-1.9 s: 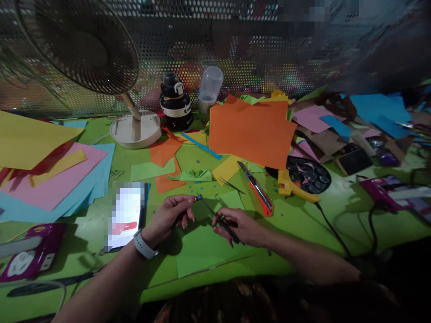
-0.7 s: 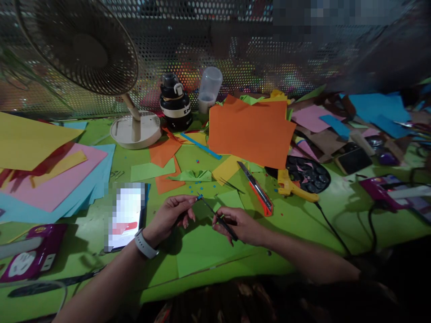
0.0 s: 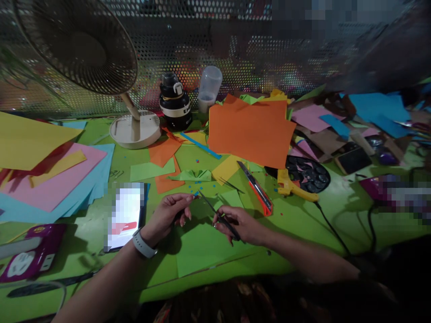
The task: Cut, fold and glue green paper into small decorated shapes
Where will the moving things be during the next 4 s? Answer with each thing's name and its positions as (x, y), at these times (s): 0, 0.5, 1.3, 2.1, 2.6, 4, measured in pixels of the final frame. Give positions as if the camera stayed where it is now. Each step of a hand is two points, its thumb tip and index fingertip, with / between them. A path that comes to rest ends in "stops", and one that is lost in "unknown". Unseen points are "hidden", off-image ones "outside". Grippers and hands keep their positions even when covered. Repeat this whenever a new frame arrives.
black-handled scissors: (222, 219) (221, 221) (220, 222) (221, 220) (221, 221) (229, 200)
short blue paper strip: (195, 195) (197, 199) (198, 198) (196, 196) (197, 198) (182, 185)
left hand: (192, 198)/(195, 200) (195, 200)/(198, 203) (196, 200)/(198, 203) (193, 199)/(196, 202) (195, 199)/(197, 203) (180, 187)/(182, 188)
right hand: (214, 229)/(215, 225) (214, 233)/(215, 227) (213, 234)/(215, 226) (214, 231)/(215, 226) (213, 236)/(215, 227) (222, 211)/(221, 197)

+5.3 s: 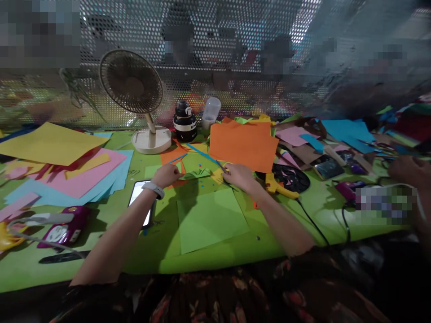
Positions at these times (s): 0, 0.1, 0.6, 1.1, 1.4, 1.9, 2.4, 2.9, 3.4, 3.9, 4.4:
small folded green paper shape: (197, 174) (197, 174) (198, 178) (204, 184) (204, 183) (202, 188) (203, 189) (209, 188) (209, 188) (203, 190) (205, 194)
left hand: (185, 175)/(179, 178) (186, 173)/(181, 176) (190, 170)/(190, 169) (186, 166)/(187, 162) (203, 188)/(206, 170) (200, 187)/(204, 186) (195, 183)/(197, 186) (190, 181)/(198, 188) (198, 189)/(199, 191) (200, 195)/(197, 189) (202, 197)/(203, 188)
right hand: (224, 174)/(225, 172) (219, 175)/(222, 171) (210, 179)/(208, 180) (209, 184)/(208, 184) (209, 184)/(207, 184) (208, 184)/(209, 181) (215, 185)/(217, 189) (218, 181)/(220, 187) (216, 181)/(217, 187) (208, 189)/(208, 190) (209, 193)/(208, 194)

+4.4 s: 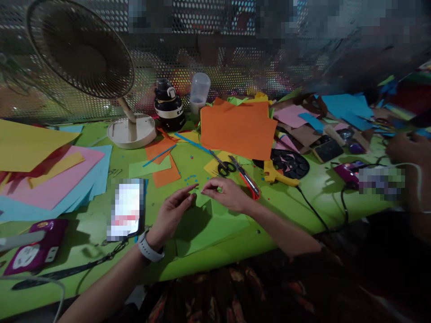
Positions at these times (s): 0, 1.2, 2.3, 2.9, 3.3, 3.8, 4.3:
small folded green paper shape: (199, 191) (200, 192) (191, 188) (187, 186) (180, 181) stops
yellow hot glue gun: (276, 175) (276, 175) (274, 174) (243, 182) (210, 191) stops
left hand: (194, 198)/(195, 185) (198, 202)/(196, 200) (188, 193)/(188, 191) (186, 190)/(186, 189) (179, 188)/(180, 188) stops
right hand: (202, 192)/(202, 193) (204, 188)/(204, 189) (280, 181)/(277, 169) unknown

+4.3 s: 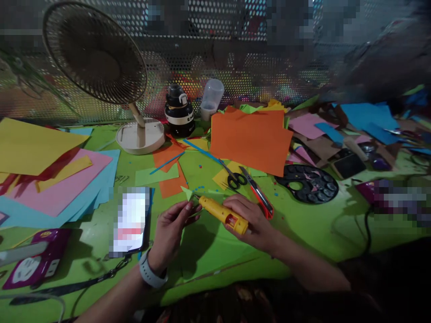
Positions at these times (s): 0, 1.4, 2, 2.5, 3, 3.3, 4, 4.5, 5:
small folded green paper shape: (190, 195) (191, 195) (189, 193) (177, 187) (174, 183) (173, 182) (175, 184) (172, 182) (170, 181)
yellow hot glue gun: (225, 215) (225, 216) (270, 198) (296, 195) stops
metal tweezers: hidden hidden hidden hidden hidden hidden (231, 199) (230, 194) (218, 178)
large green paper sheet: (214, 240) (214, 240) (214, 240) (214, 240) (214, 240) (219, 230) (213, 231) stops
left hand: (192, 206)/(192, 203) (194, 207)/(194, 204) (185, 203)/(184, 198) (172, 193)/(169, 191) (168, 191)/(164, 189) (168, 191)/(165, 188) (171, 191)/(169, 189) (168, 190)/(165, 188) (166, 189)/(163, 187)
right hand: (228, 224)/(223, 212) (229, 225)/(223, 212) (266, 205)/(267, 196) (298, 200)/(300, 187) (238, 194)/(240, 191) (241, 187)/(240, 186) (245, 206)/(235, 203) (223, 195)/(219, 194) (210, 178)/(210, 180)

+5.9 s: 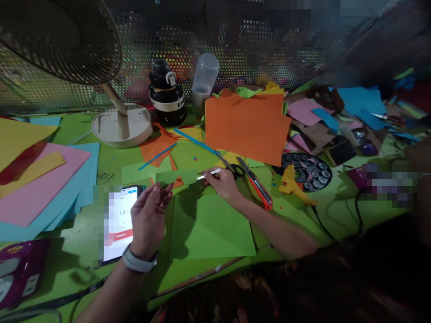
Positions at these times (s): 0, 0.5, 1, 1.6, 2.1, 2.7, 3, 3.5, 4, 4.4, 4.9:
small folded green paper shape: (164, 179) (164, 180) (186, 188) (169, 182) (168, 179) (173, 179) stops
metal tweezers: (210, 174) (215, 172) (219, 177) (232, 170) (235, 174) (235, 181) (234, 182) (231, 187) (234, 184) (231, 187) (233, 183)
left hand: (159, 188)/(157, 186) (160, 188)/(157, 186) (183, 197)/(181, 195) (165, 190)/(162, 189) (163, 188)/(160, 187) (166, 189)/(165, 187) stops
right hand: (202, 174)/(202, 175) (206, 171)/(207, 172) (211, 175)/(210, 174) (226, 168)/(224, 168) (227, 175)/(225, 175) (227, 180)/(225, 179) (227, 181)/(225, 179) (225, 186)/(221, 186) (227, 183)/(223, 181) (225, 186)/(221, 185) (226, 183)/(222, 181)

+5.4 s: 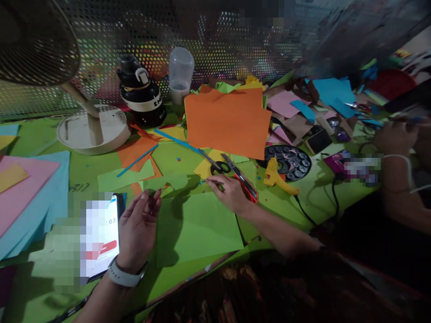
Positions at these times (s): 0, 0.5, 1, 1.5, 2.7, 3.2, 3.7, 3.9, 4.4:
small folded green paper shape: (155, 185) (155, 185) (155, 185) (156, 185) (157, 186) (167, 191) (166, 194) stops
metal tweezers: (215, 184) (215, 185) (216, 182) (215, 182) (214, 182) (209, 175) (189, 201) stops
left hand: (149, 195)/(146, 194) (150, 195)/(146, 193) (149, 195)/(146, 194) (150, 195)/(147, 194) (151, 196)/(148, 194) (161, 199)/(160, 197) (165, 203)/(165, 199) stops
right hand: (209, 184)/(206, 181) (209, 185)/(205, 183) (209, 183)/(206, 181) (209, 183)/(206, 180) (208, 183)/(205, 182) (205, 174)/(203, 175) (180, 202)/(172, 200) stops

